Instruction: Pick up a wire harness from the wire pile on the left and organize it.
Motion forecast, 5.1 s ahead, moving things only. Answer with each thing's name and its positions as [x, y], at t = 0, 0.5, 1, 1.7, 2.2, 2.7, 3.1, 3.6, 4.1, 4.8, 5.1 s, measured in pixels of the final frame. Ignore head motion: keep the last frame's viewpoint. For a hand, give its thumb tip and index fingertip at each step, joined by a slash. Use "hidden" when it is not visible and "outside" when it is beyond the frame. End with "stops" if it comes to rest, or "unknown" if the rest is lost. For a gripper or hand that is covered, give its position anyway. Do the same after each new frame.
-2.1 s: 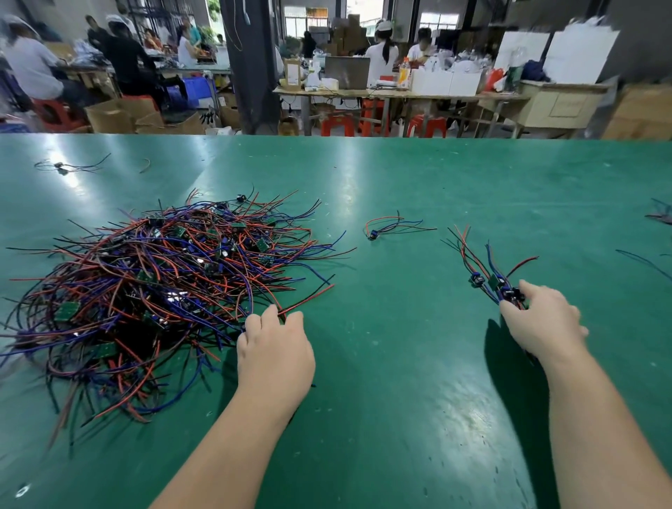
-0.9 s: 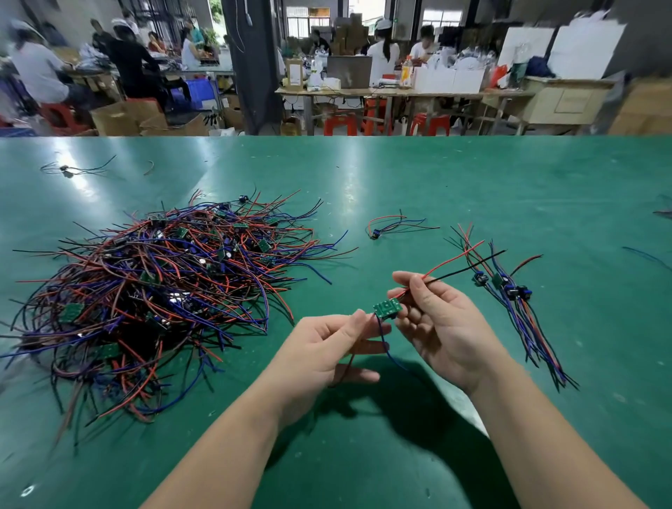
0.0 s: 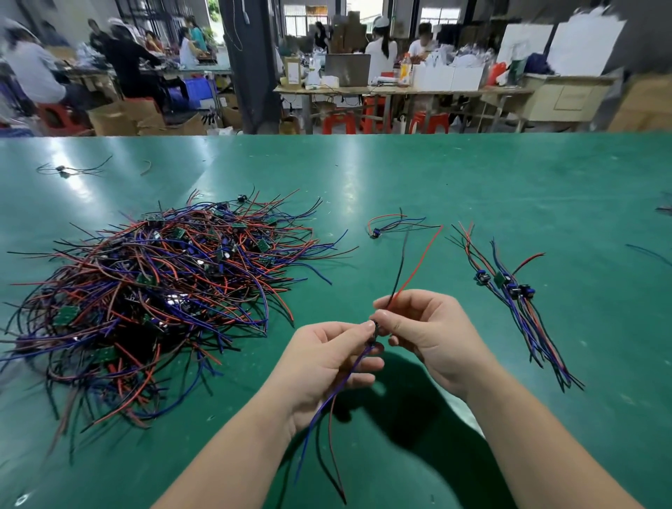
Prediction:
wire harness with small circuit board: [374, 330] [405, 358] [375, 314] [405, 327] [415, 372] [368, 325] [458, 257] [533, 293] stops
wire harness with small circuit board: hidden hidden hidden hidden hidden hidden hidden hidden [289, 287] [322, 299] [351, 309]
left hand: [376, 327]/[379, 337] [411, 361]/[402, 373] [368, 317]/[375, 318] [390, 326]/[402, 345] [418, 385]/[410, 392] [378, 329]/[372, 338] [340, 325]/[347, 299] [324, 328]/[297, 302] [371, 347]/[374, 328] [322, 291]/[334, 302] [352, 305]/[361, 305]
right hand: [371, 318]/[374, 309] [450, 278]/[459, 274] [405, 316]/[402, 301] [399, 304]/[395, 313] [442, 274]/[444, 274] [434, 269]/[442, 280] [447, 267]/[454, 258] [538, 305]/[530, 296] [391, 300]/[382, 312] [359, 393]/[345, 376] [420, 286]/[402, 305]

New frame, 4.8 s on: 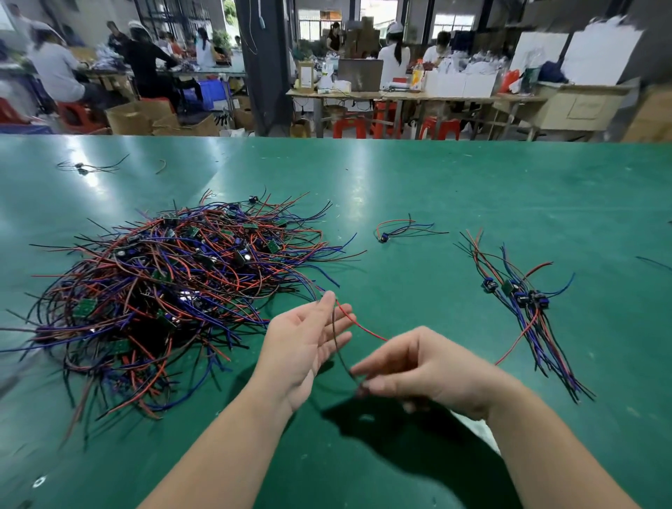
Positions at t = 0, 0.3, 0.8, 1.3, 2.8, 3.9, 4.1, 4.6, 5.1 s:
wire harness with small circuit board: [330, 300] [358, 311] [388, 351] [398, 377] [373, 310] [391, 350] [394, 348] [408, 356] [389, 341]
left hand: [330, 293]/[341, 304] [359, 308]/[367, 308] [392, 341]/[392, 359] [409, 373]/[406, 382] [372, 314]/[368, 310] [421, 361]/[396, 365] [397, 362]/[405, 364] [413, 363]/[412, 372] [395, 348]/[394, 357]
right hand: [363, 393]/[350, 376] [427, 291]/[408, 309] [374, 331]/[372, 334] [433, 298]/[435, 293] [385, 314]/[379, 306] [380, 333]/[387, 328] [382, 326]/[394, 321] [441, 285]/[448, 287] [510, 269]/[507, 280]

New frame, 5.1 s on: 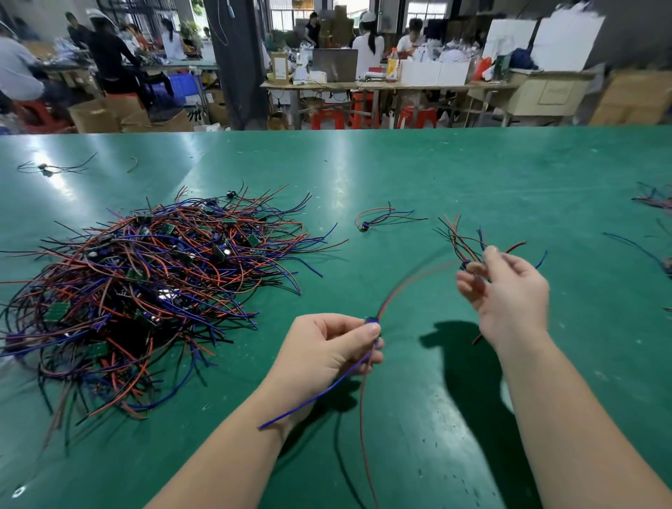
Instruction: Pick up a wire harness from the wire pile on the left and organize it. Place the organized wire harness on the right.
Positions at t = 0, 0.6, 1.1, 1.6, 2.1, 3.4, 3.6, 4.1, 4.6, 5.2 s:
wire harness with small circuit board: [373, 323] [400, 291] [523, 288] [507, 287] hidden hidden hidden hidden hidden hidden
wire harness with small circuit board: hidden hidden hidden hidden hidden [359, 304] [365, 313] [383, 351] [333, 281] [376, 311]
left hand: [378, 329]/[378, 339] [394, 357]/[397, 309] [317, 320]/[310, 284] [289, 308]/[263, 294] [285, 291]/[299, 273] [359, 313]/[362, 310] [373, 324]/[368, 323] [391, 357]/[382, 355] [324, 284]/[326, 286] [375, 316]/[381, 325]
right hand: [486, 248]/[483, 258] [397, 299]/[397, 288] [524, 285]/[527, 285] [500, 294]/[499, 275] [470, 280]/[453, 270] [368, 301]/[354, 301] [366, 306]/[367, 309] [476, 259]/[475, 262] [371, 318]/[358, 294] [382, 299]/[383, 298]

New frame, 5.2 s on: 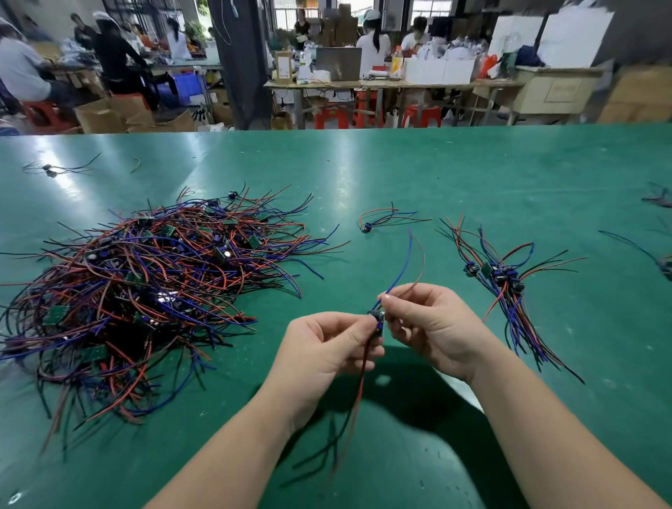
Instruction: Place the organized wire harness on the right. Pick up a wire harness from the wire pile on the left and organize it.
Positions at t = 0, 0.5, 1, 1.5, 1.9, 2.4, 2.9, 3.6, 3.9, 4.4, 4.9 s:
wire harness with small circuit board: [376, 318] [401, 368] [370, 326] [377, 298] [536, 275] [517, 278] stops
wire harness with small circuit board: hidden hidden hidden hidden hidden hidden [311, 286] [375, 300] [391, 261] [395, 242] [338, 288]
left hand: [375, 322]/[382, 330] [408, 375]/[394, 379] [378, 334]/[365, 337] [359, 323]/[373, 304] [290, 312]/[308, 288] [275, 312]/[262, 298] [387, 364]/[408, 349] [349, 325]/[338, 304] [308, 303]/[311, 282] [334, 293]/[351, 277] [317, 278]/[337, 274]
right hand: [383, 304]/[384, 303] [420, 283]/[427, 279] [455, 265]/[457, 274] [365, 313]/[365, 299] [537, 280]/[538, 279] [521, 287]/[519, 267] [376, 283]/[355, 299] [411, 297]/[400, 287] [426, 266]/[416, 256] [432, 256]/[422, 235] [380, 313]/[365, 312]

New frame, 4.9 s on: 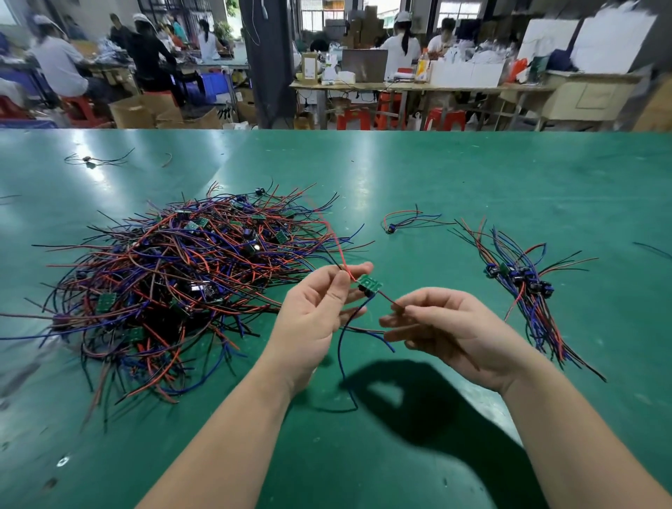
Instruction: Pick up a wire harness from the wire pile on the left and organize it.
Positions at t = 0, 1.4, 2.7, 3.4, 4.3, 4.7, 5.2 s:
wire harness with small circuit board: [369, 285] [392, 325] [422, 305] [415, 362] [398, 306] [450, 275] [542, 295]
left hand: [348, 275]/[367, 272] [396, 336]/[392, 332] [407, 335]/[414, 326] [415, 361]/[411, 366] [377, 319]/[392, 307] [380, 330]/[404, 305] [325, 314]/[308, 303]
right hand: [408, 313]/[394, 310] [387, 312]/[398, 314] [413, 290]/[408, 285] [432, 286]/[439, 291] [389, 312]/[394, 305] [439, 284]/[439, 263] [541, 297]/[539, 301]

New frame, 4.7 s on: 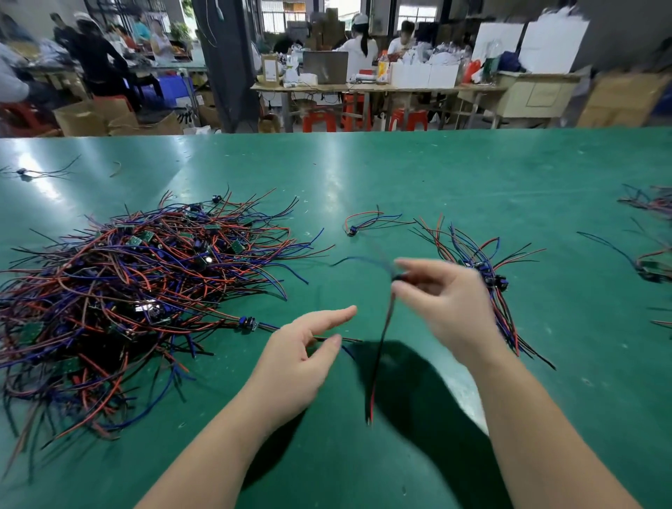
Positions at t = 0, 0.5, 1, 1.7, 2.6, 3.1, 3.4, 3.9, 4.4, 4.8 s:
wire harness with small circuit board: [398, 279] [494, 289] stops
wire harness with small circuit board: [247, 324] [251, 318] [275, 300] [381, 304] [373, 391] [351, 339] [314, 292] [359, 299] [343, 331] [361, 367]
left hand: [337, 338]/[358, 310] [283, 325]/[266, 314] [285, 302]/[282, 285] [341, 304]/[339, 302] [385, 387]/[375, 392] [354, 338]/[370, 332] [306, 296]/[321, 284] [355, 330]/[356, 310] [354, 338]/[351, 341] [372, 374]/[360, 373]
right hand: [394, 286]/[392, 265] [495, 291]/[493, 294] [416, 273]/[424, 301] [383, 288]/[373, 280] [388, 295]/[392, 297] [418, 283]/[424, 282] [327, 353]/[328, 335] [361, 294]/[358, 292] [349, 310]/[354, 312] [452, 267]/[460, 270]

